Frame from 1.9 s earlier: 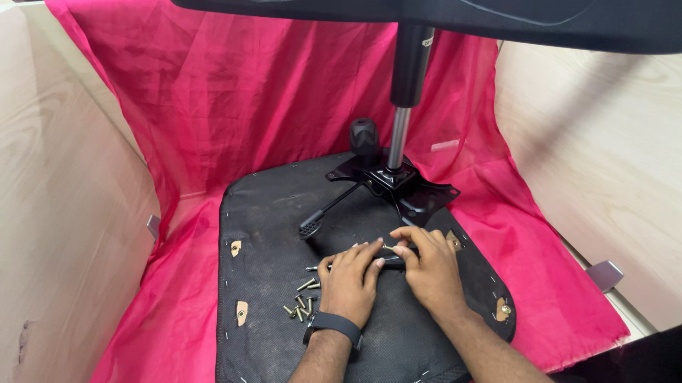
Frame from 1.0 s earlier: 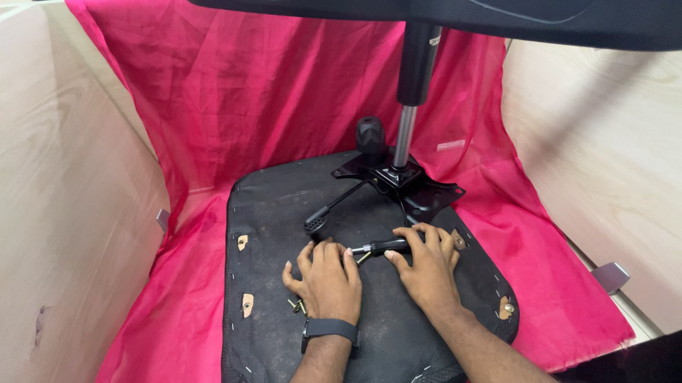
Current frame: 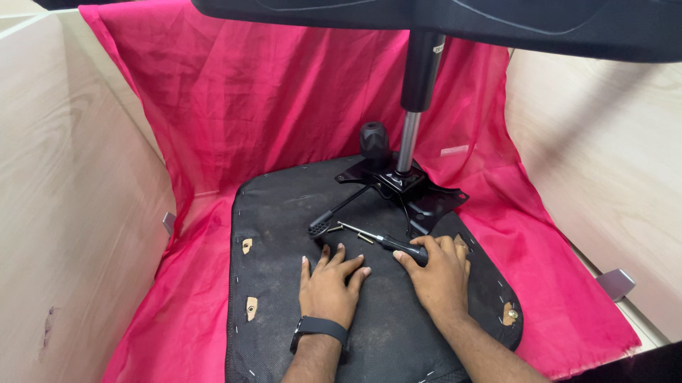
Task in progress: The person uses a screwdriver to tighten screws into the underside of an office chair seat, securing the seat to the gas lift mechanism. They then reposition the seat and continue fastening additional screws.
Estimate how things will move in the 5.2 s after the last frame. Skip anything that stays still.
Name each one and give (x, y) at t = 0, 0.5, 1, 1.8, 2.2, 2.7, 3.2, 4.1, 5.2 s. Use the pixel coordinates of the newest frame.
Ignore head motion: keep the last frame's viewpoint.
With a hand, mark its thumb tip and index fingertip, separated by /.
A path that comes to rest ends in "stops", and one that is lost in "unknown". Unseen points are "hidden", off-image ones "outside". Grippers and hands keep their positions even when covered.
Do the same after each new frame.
black-handled screwdriver: (384, 242) (379, 242) (391, 236) (418, 227) (423, 225) (474, 223) (525, 249) (580, 286) (571, 272)
brass-colored screw: (365, 238) (357, 250) (360, 249) hidden hidden hidden hidden hidden hidden
left hand: (367, 270)/(360, 259) (376, 266)/(364, 241) (356, 266)/(359, 257) (359, 270)/(358, 264) (342, 274)/(350, 263) (401, 304)/(406, 291) (455, 304)/(462, 288) (501, 323)/(506, 306) (498, 319)/(504, 306)
right hand: (396, 255)/(413, 246) (387, 256)/(403, 254) (398, 250)/(415, 251) (423, 252)/(439, 238) (428, 241)/(454, 231) (501, 199)/(517, 208) (549, 219)/(566, 213) (611, 251)/(643, 247) (590, 230)/(629, 224)

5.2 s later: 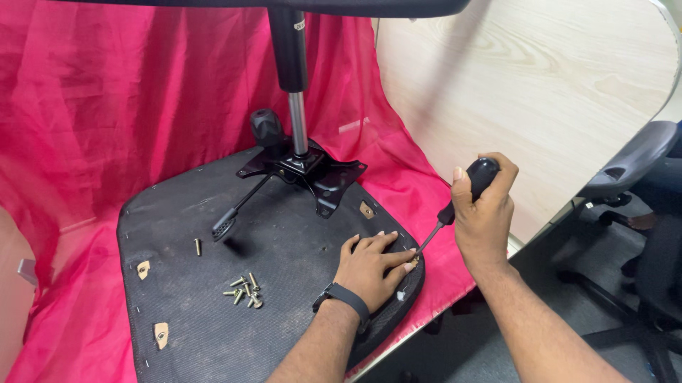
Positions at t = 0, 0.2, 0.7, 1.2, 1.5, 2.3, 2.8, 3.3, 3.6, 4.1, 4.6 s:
black-handled screwdriver: (452, 211) (453, 206) (456, 202) (456, 200) (451, 201) (446, 206) (436, 206) (442, 205) (440, 205) (431, 205) (432, 205)
right hand: (457, 172)/(483, 160) (461, 165)/(485, 156) (469, 158)/(493, 153) (468, 154)/(491, 150) (463, 156)/(485, 149) (452, 164)/(480, 155) (428, 176)/(454, 161) (453, 177)/(470, 147) (434, 174)/(454, 149) (438, 165)/(444, 152) (444, 160)/(451, 149)

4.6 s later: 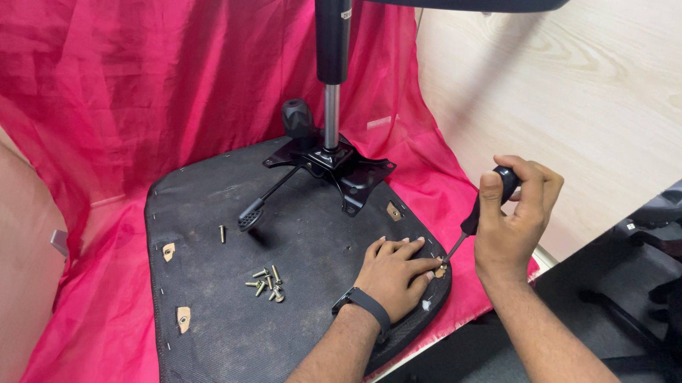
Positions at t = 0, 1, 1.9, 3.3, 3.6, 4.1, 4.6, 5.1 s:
black-handled screwdriver: (474, 217) (469, 213) (455, 187) (464, 187) (459, 192) (480, 200) (477, 194) (483, 194)
left hand: (428, 278)/(439, 265) (431, 280)/(440, 266) (429, 279)/(428, 271) (444, 271)/(437, 261) stops
right hand: (494, 172)/(500, 160) (493, 169)/(489, 156) (447, 175)/(458, 150) (449, 161)/(454, 145) (439, 168)/(449, 158) (463, 171)/(475, 163) (458, 169)/(472, 155) (466, 170)/(483, 152)

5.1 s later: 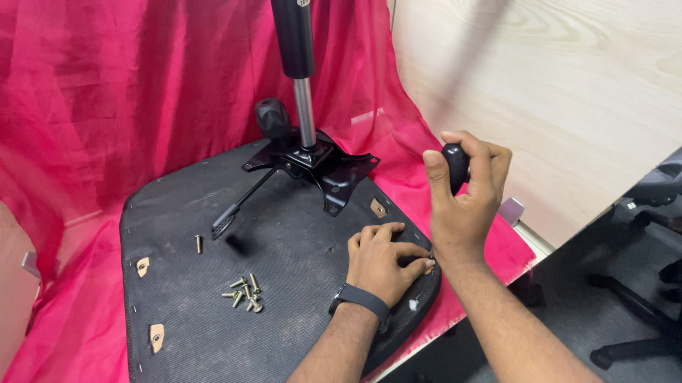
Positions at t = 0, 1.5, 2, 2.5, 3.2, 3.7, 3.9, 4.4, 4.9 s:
black-handled screwdriver: (454, 179) (448, 195) (445, 191) (448, 181) (444, 177) (427, 190) (435, 196) (437, 202) (446, 193)
right hand: (433, 155)/(451, 134) (468, 161)/(476, 128) (459, 162)/(469, 130) (457, 163)/(464, 139) (419, 152)/(434, 137) (430, 156)/(438, 139) (449, 157)/(448, 138) (448, 154)/(449, 141) (465, 157)/(459, 141)

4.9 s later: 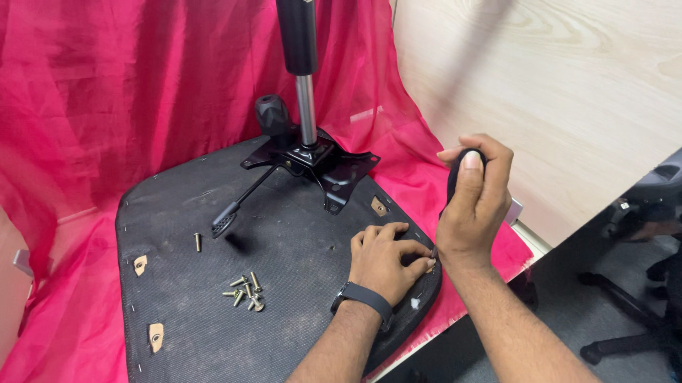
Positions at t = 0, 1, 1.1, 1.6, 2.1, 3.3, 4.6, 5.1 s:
black-handled screwdriver: (451, 191) (439, 197) (449, 183) (453, 182) (449, 180) (447, 173) (444, 194) (452, 171)
right hand: (471, 156)/(465, 139) (449, 161)/(451, 141) (432, 160)/(448, 141) (435, 159)/(446, 143) (421, 158)/(438, 143) (432, 166)/(438, 141) (452, 155)/(443, 145) (444, 154)/(441, 145)

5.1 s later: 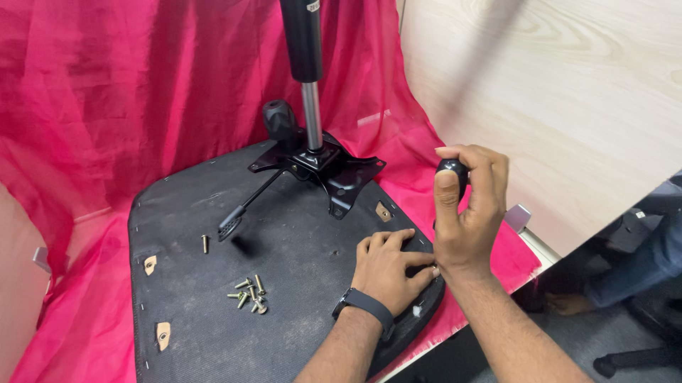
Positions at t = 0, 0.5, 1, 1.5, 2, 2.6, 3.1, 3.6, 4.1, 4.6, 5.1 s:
black-handled screwdriver: (453, 181) (439, 188) (450, 189) (444, 191) (457, 176) (445, 170) (426, 193) (439, 205) (447, 181) (441, 206) (442, 206)
left hand: (436, 275)/(434, 261) (432, 276)/(430, 262) (434, 276)/(432, 262) (437, 275)/(435, 264) (442, 274)/(437, 261) (444, 280)/(438, 262) (443, 279)/(438, 263) (446, 278)/(437, 260) stops
right hand: (444, 164)/(442, 154) (416, 164)/(429, 150) (426, 163)/(430, 161) (458, 157)/(447, 147) (436, 156)/(446, 138) (426, 147)/(423, 142) (431, 149)/(422, 146) (425, 149)/(426, 141) (427, 156)/(434, 139) (440, 146)/(437, 131) (447, 140)/(434, 128)

